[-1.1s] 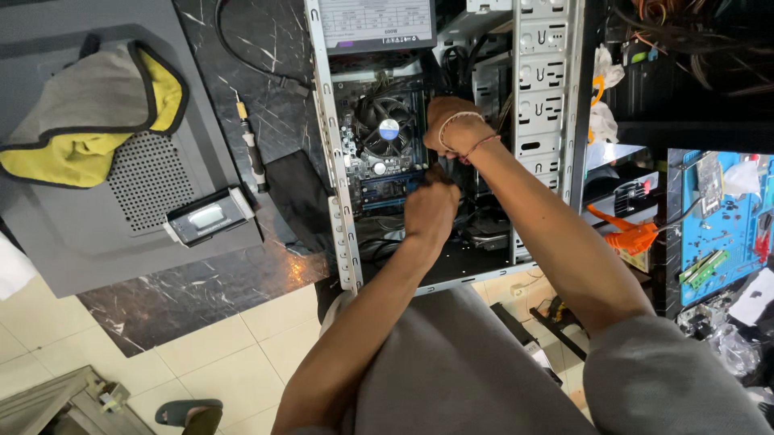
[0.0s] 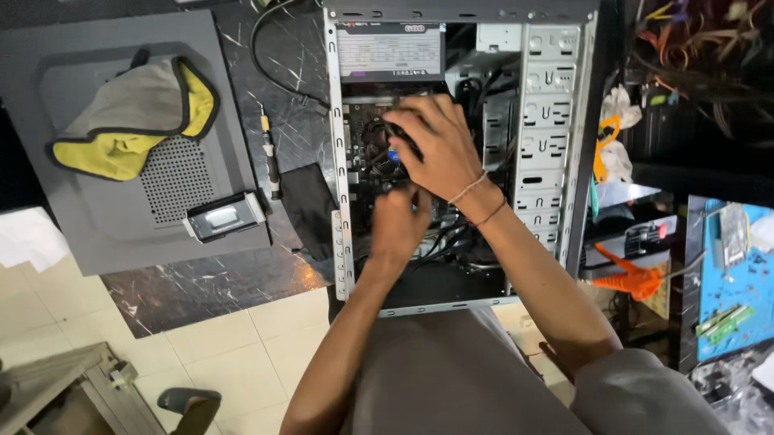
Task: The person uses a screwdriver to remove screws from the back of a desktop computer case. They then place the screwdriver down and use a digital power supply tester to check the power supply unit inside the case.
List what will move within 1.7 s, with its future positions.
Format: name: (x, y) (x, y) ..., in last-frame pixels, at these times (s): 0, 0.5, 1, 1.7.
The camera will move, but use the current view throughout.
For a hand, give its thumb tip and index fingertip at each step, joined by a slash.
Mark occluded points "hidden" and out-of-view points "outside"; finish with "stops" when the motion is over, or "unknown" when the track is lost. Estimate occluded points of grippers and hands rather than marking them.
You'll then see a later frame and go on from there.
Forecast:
black power supply cable connector: (399, 135) (384, 151) (388, 146) (383, 142)
left hand: (422, 193)/(423, 200) (386, 160)/(393, 156) (388, 159)/(386, 145) (385, 170)/(380, 142)
right hand: (394, 139)/(389, 119) (388, 143)/(382, 142) (392, 158)/(395, 141) (391, 153)/(388, 147)

